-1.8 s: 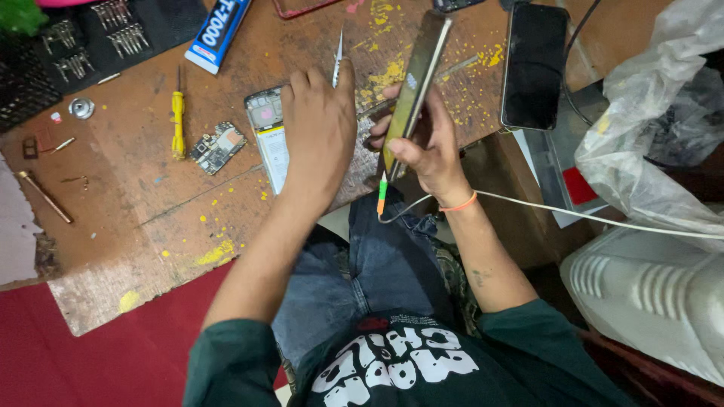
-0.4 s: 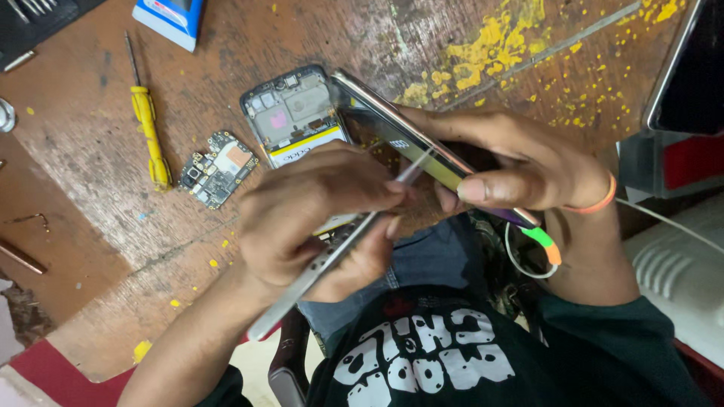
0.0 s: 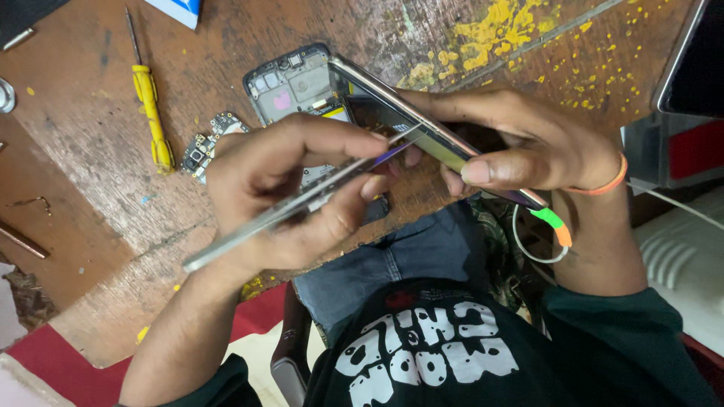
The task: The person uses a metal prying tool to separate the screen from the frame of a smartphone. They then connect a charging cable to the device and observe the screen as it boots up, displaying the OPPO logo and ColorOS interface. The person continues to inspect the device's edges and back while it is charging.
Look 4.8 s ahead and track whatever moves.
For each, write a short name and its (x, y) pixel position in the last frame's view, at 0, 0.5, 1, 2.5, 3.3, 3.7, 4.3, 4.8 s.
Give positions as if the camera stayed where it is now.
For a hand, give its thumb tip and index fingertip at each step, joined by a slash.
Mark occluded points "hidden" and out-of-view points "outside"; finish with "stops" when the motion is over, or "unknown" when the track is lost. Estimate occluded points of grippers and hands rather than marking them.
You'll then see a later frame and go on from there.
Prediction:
purple smartphone: (432, 132) (432, 136) (429, 138) (439, 134) (448, 119) (448, 125) (437, 127) (449, 119)
metal tweezers: (303, 198) (300, 169) (310, 185) (333, 181) (354, 164) (351, 165) (341, 138) (365, 184)
left hand: (366, 185)/(366, 150) (362, 159)/(363, 133) (383, 162)/(378, 133) (387, 161)/(377, 136) (402, 166)/(389, 125) (391, 166)/(384, 129) (374, 145)/(380, 124) (410, 181)/(386, 149)
right hand: (472, 176)/(404, 102) (474, 180)/(404, 106) (471, 177)/(399, 113) (473, 170)/(407, 117) (466, 169)/(427, 65) (465, 173)/(426, 70) (459, 179)/(424, 82) (453, 172)/(443, 57)

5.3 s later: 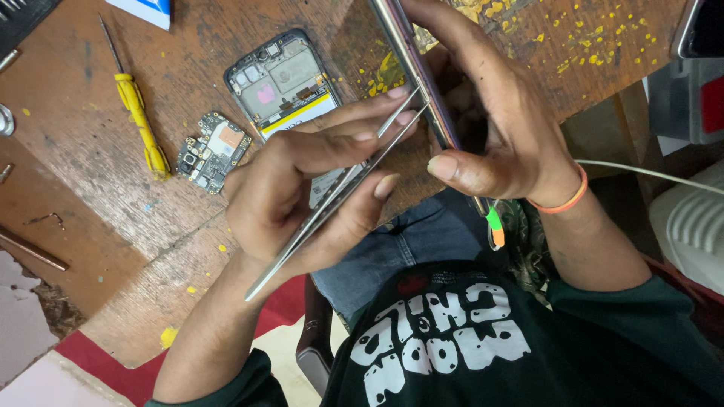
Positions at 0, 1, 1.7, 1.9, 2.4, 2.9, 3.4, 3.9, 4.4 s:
metal tweezers: (335, 197) (314, 191) (322, 195) (336, 203) (329, 209) (327, 206) (326, 200) (330, 211) (304, 214)
left hand: (388, 172)/(354, 150) (359, 166)/(345, 137) (367, 166)/(346, 140) (375, 165)/(345, 157) (371, 168)/(347, 153) (371, 170)/(348, 149) (370, 155)/(345, 142) (373, 166)/(352, 143) (361, 155)/(347, 141)
right hand: (436, 166)/(426, 10) (433, 174)/(425, 24) (440, 171)/(419, 8) (428, 169)/(413, 6) (436, 170)/(410, 12) (431, 169)/(411, 10) (433, 170)/(410, 11) (439, 166)/(406, 11) (443, 172)/(413, 28)

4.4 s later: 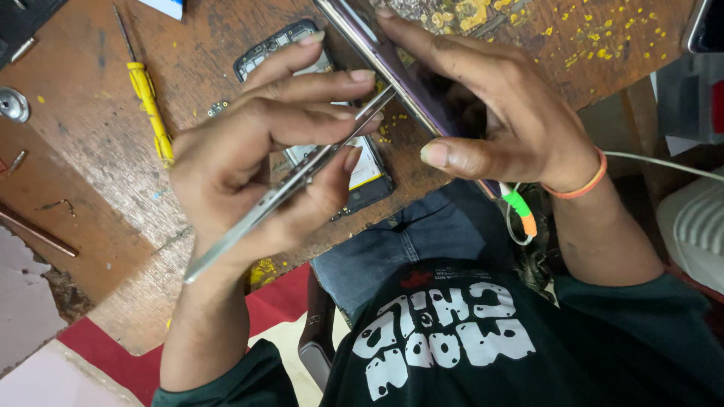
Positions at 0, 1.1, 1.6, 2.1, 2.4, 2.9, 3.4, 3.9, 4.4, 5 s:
purple smartphone: (412, 86) (413, 106) (413, 106) (418, 105) (423, 105) (418, 106) (463, 33) (455, 48) (428, 57) (414, 58)
metal tweezers: (292, 185) (262, 189) (270, 188) (282, 199) (286, 197) (285, 204) (114, 175) (110, 228) stops
left hand: (354, 139)/(339, 125) (352, 159)/(354, 138) (364, 147)/(358, 131) (368, 148)/(360, 145) (366, 155)/(365, 145) (369, 154)/(368, 145) (197, 208)/(161, 192) (359, 118)/(348, 83) (367, 73)/(376, 47) (333, 31)/(337, 69)
right hand: (437, 159)/(407, 23) (423, 181)/(388, 51) (418, 173)/(387, 50) (421, 171)/(386, 51) (422, 172)/(389, 49) (421, 168)/(382, 47) (461, 129)/outside (411, 124)/outside (387, 112)/outside (388, 88)/(439, 8)

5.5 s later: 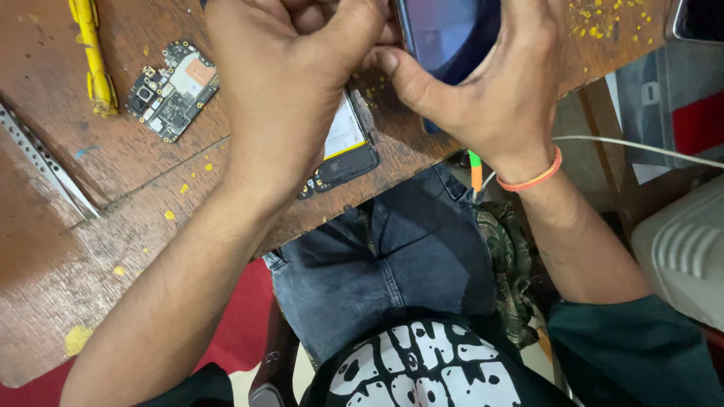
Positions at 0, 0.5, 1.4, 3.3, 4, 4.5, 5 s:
purple smartphone: (446, 34) (445, 44) (450, 49) (456, 45) (468, 41) (470, 38) (472, 36)
left hand: outside outside/(380, 4) (381, 8)/(382, 11) (373, 2)/(369, 6) outside/(384, 2) (415, 11)/(413, 43) (414, 7)/(417, 26)
right hand: (402, 70)/outside (403, 71)/(454, 6) (405, 72)/(453, 21) unknown

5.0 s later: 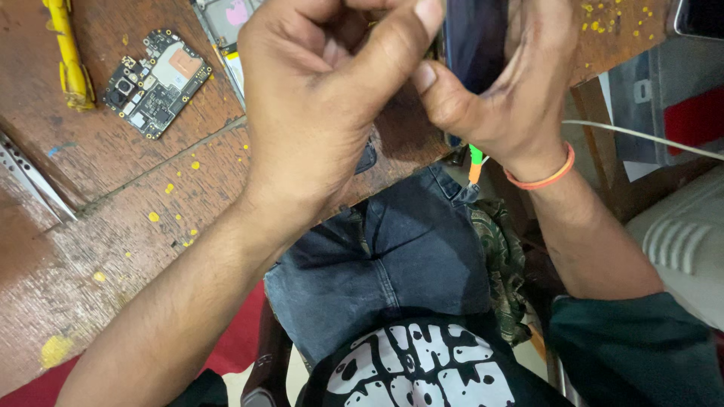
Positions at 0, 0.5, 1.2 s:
left hand: (418, 9)/(420, 28) outside/(407, 37) outside/(405, 14)

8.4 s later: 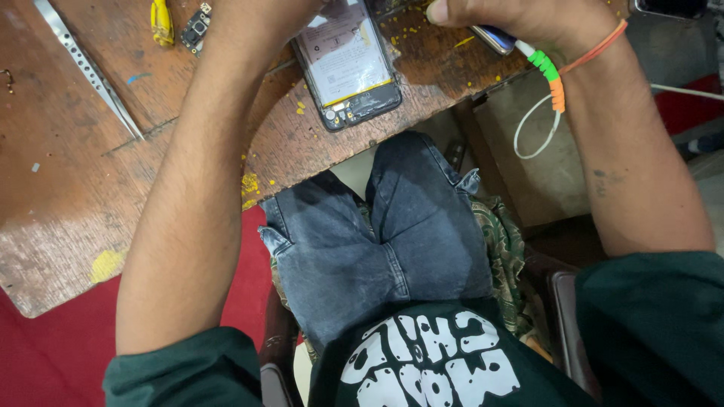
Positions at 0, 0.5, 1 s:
purple smartphone: (489, 34) (499, 23) (493, 30)
right hand: (438, 14)/(450, 3) (455, 2)/outside (559, 74)/(473, 54)

